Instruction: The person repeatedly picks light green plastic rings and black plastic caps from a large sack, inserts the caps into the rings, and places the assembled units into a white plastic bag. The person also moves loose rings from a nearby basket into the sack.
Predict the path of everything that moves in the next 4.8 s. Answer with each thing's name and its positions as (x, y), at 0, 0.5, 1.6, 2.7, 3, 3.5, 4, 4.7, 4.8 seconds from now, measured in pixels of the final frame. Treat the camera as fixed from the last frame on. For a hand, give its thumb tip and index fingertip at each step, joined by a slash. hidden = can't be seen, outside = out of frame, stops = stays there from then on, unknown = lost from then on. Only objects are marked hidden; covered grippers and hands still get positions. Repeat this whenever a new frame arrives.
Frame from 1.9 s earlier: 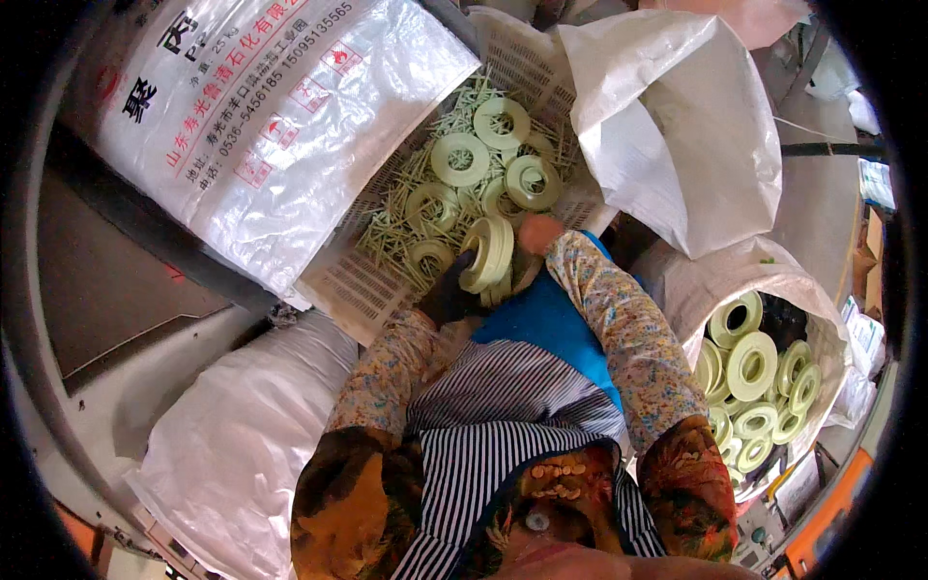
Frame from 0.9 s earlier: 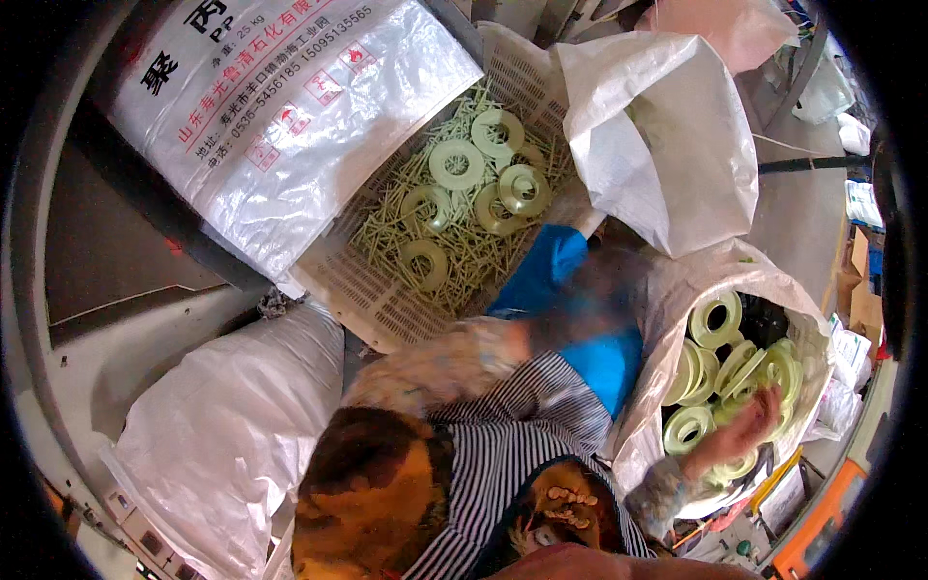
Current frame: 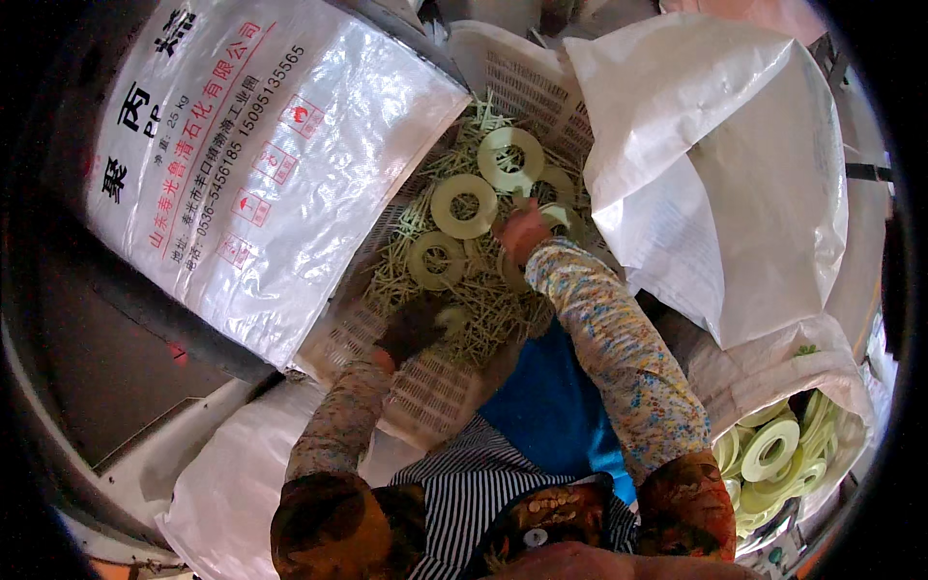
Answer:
bunch of light green rings: (436, 261) (468, 219) (452, 349) (452, 251) (436, 312) (466, 257) (482, 293) (406, 363) (404, 357)
stack of light green rings: (548, 217) (528, 204) (512, 213) (511, 178) (513, 204) (532, 263) (538, 235) (581, 444) (590, 505)
left hand: (445, 321)/(446, 295) (463, 215)/(443, 196) (455, 349)/(454, 324) (449, 237)/(449, 199) (430, 303)/(421, 266) (463, 231)/(459, 200) (459, 284)/(462, 253) (381, 378)/(370, 324) (378, 370)/(366, 319)
right hand: (514, 235)/(506, 212) (537, 197)/(539, 157) (514, 174)/(527, 170) (516, 190)/(524, 176) (535, 198)/(529, 174) (540, 248)/(537, 224) (561, 235)/(568, 197) (621, 386)/(625, 324) (631, 429)/(636, 359)

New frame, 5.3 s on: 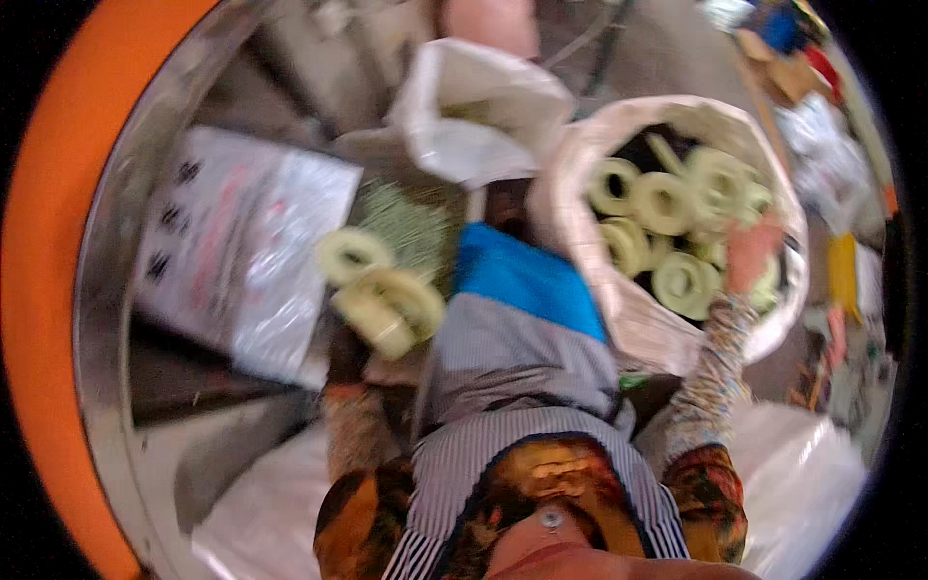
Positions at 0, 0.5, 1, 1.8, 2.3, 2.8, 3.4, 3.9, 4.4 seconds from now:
bunch of light green rings: (380, 293) (374, 307) (665, 213) (723, 212) (723, 212) (723, 212) (723, 212) (723, 212) hidden
light green plastic ring: hidden hidden hidden (614, 247) (603, 260) (590, 238) (617, 242) (592, 243) (610, 268)
black plastic cap: hidden hidden hidden hidden hidden hidden hidden (653, 275) (682, 291)
left hand: (351, 311)/(351, 294) (363, 317)/(367, 300) (635, 220)/(636, 169) (610, 270)/(620, 248) (579, 249)/(597, 240) (571, 224)/(582, 202) (635, 271)/(614, 215) (581, 246)/(572, 208) (594, 258)/(588, 219)
right hand: (722, 204)/(754, 182) (419, 336)/(404, 320) (706, 280)/(710, 270) (623, 281)/(635, 255) (722, 270)/(742, 251) (634, 298)/(638, 276) (626, 275)/(631, 269) (645, 281)/(652, 286) (650, 306)/(698, 276)

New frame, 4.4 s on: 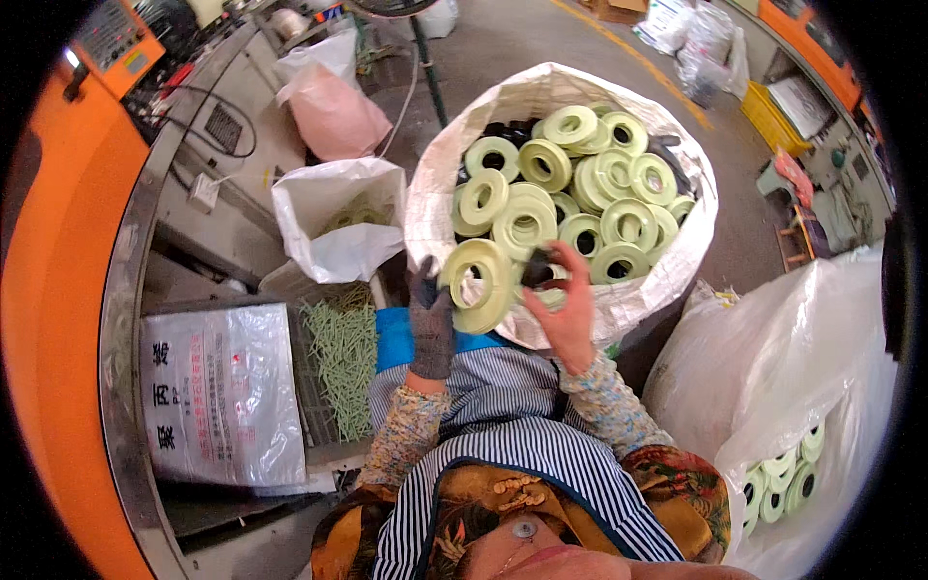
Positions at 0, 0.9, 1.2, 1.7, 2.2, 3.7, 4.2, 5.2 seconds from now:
light green plastic ring: (477, 286) (477, 298) (476, 299) (478, 304) (497, 293) hidden hidden hidden
black plastic cap: (538, 268) (493, 302) (492, 309) (496, 310) (515, 299) hidden hidden hidden
light green plastic ring: hidden hidden hidden hidden hidden (514, 308) (504, 274) (496, 310)
left hand: (454, 287)/(440, 258) (474, 317)/(473, 285) (470, 320)/(475, 289) (480, 307)/(472, 272) (501, 310)/(491, 273) (509, 319)/(510, 286) (501, 294)/(501, 260) (490, 336)/(486, 298)
right hand: (517, 298)/(544, 247) (492, 331)/(488, 277) (492, 337)/(485, 284) (499, 340)/(494, 283) (508, 311)/(510, 290) (552, 265)/(549, 258) (527, 265)/(525, 253) (538, 275)/(544, 263)

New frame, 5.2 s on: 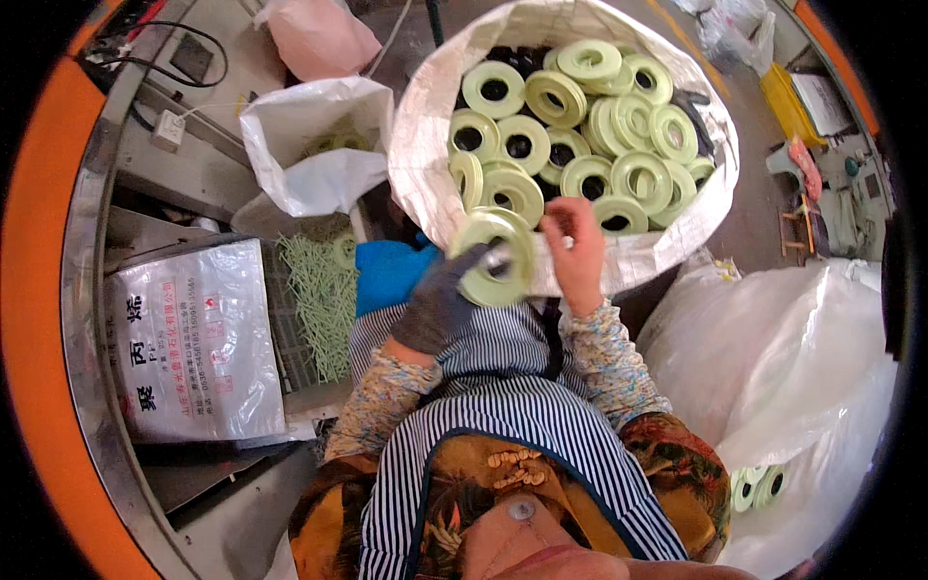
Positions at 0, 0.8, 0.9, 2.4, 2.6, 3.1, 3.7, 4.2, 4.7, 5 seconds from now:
light green plastic ring: (492, 258) (402, 269) (406, 262) (491, 260) (491, 274) (501, 239) (546, 224) hidden hidden hidden
black plastic cap: hidden (530, 367) (530, 367) (514, 281) (511, 297) (519, 246) (545, 222) hidden hidden hidden
light green plastic ring: hidden hidden hidden (464, 180) (464, 180) (464, 180) (464, 180) (462, 179) (486, 198) (502, 214)
black plastic cap: hidden hidden hidden hidden hidden hidden hidden hidden (525, 204) (520, 229)
left hand: (483, 286)/(480, 245) (394, 277)/(387, 254) (398, 277)/(390, 250) (491, 289)/(477, 240) (492, 310)/(483, 258) (481, 230)/(497, 208) (491, 248)/(480, 195) (491, 203)/(460, 162) (472, 222)/(476, 187) (502, 235)/(493, 196)
right hand: (543, 223)/(551, 209) (525, 397)/(531, 395) (523, 395)/(529, 392) (507, 314)/(523, 251) (511, 323)/(514, 267) (501, 277)/(527, 226) (580, 233)/(553, 213) (577, 218)/(573, 205) (545, 196)/(542, 173) (521, 239)/(524, 189)

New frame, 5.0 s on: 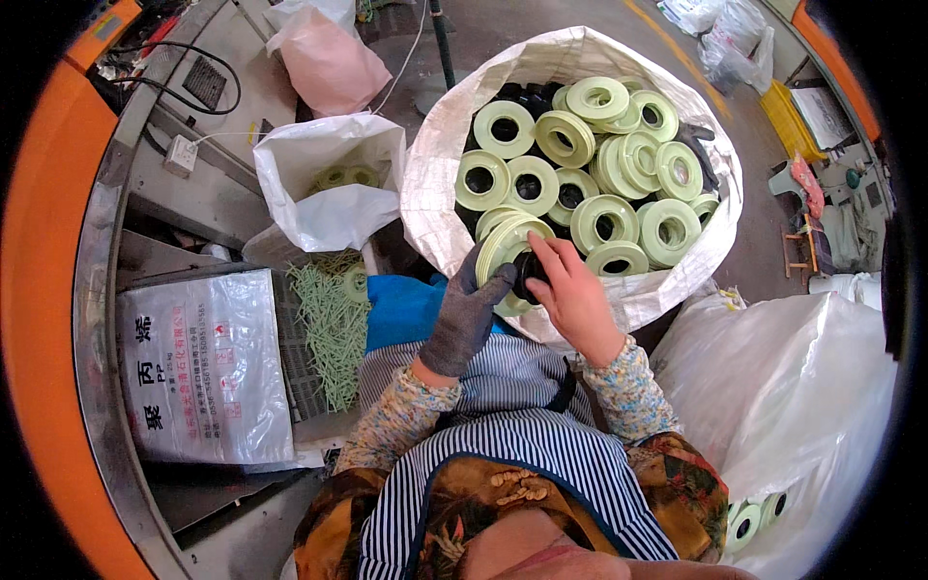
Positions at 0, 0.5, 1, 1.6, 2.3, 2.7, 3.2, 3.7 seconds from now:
light green plastic ring: (513, 261) (522, 274) (523, 278) (563, 277) hidden hidden hidden hidden
black plastic cap: (531, 275) (538, 288) (537, 290) (564, 275) hidden hidden hidden hidden
light green plastic ring: hidden hidden hidden (516, 243) (479, 220) (468, 216) (506, 257) (516, 264)
black plastic cap: hidden hidden hidden hidden hidden hidden (532, 238) (534, 269)
left hand: (513, 282)/(505, 243) (501, 305)/(528, 271) (503, 299)/(534, 269) (508, 299)/(512, 270) (520, 255)/(500, 201) (472, 218)/(459, 199) (499, 277)/(495, 246) (499, 295)/(522, 268)
right hand: (531, 285)/(535, 238) (537, 317)/(540, 254) (546, 310)/(527, 268) (594, 278)/(565, 270) (561, 279)/(563, 275) (580, 300)/(581, 297) (543, 258)/(548, 246) (534, 297)/(535, 250)

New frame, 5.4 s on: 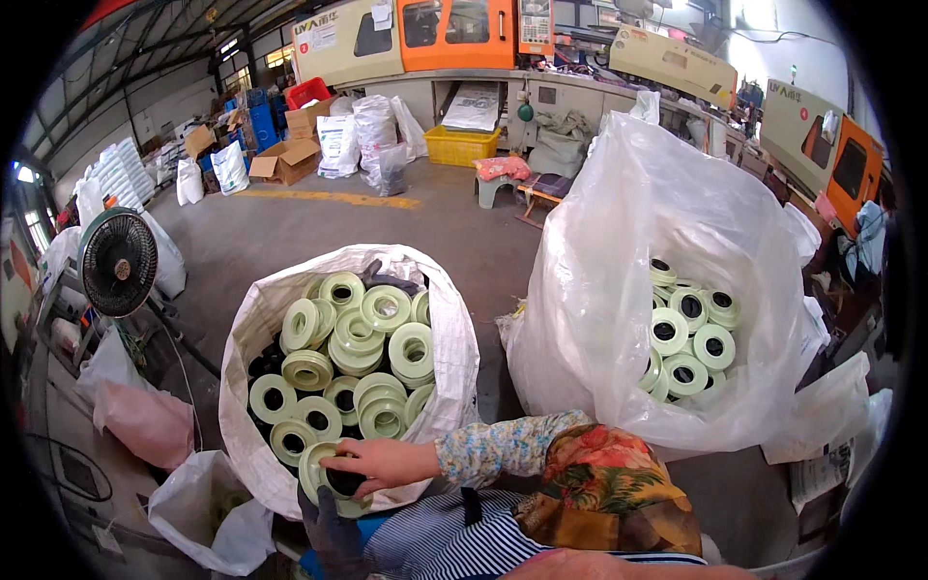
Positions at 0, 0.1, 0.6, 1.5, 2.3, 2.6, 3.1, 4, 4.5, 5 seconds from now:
light green plastic ring: (335, 477) (335, 478) (330, 494) (339, 485) (721, 292) hidden hidden hidden hidden hidden
black plastic cap: (345, 474) (346, 475) (342, 487) (342, 479) (722, 290) hidden hidden hidden hidden hidden
light green plastic ring: hidden hidden hidden hidden (341, 466) (320, 472) (305, 490) (313, 489) (318, 499) (324, 494)
black plastic cap: hidden hidden hidden hidden hidden hidden hidden (323, 473) (333, 488) (340, 485)
left hand: (328, 493)/(311, 472) (322, 494)/(310, 475) (350, 517)/(323, 488) (349, 504)/(320, 483) (384, 456)/(344, 441) (338, 464)/(299, 460) (304, 491)/(287, 491) (320, 498)/(294, 487) (348, 507)/(295, 495) (308, 498)/(297, 473)
right hand: (364, 499)/(322, 458) (362, 500)/(318, 464) (368, 508)/(317, 467) (361, 495)/(326, 461) (355, 416)/(346, 408) (328, 407)/(315, 399) (335, 412)/(330, 405) (316, 455)/(302, 452) (360, 503)/(306, 475) (359, 505)/(318, 467)

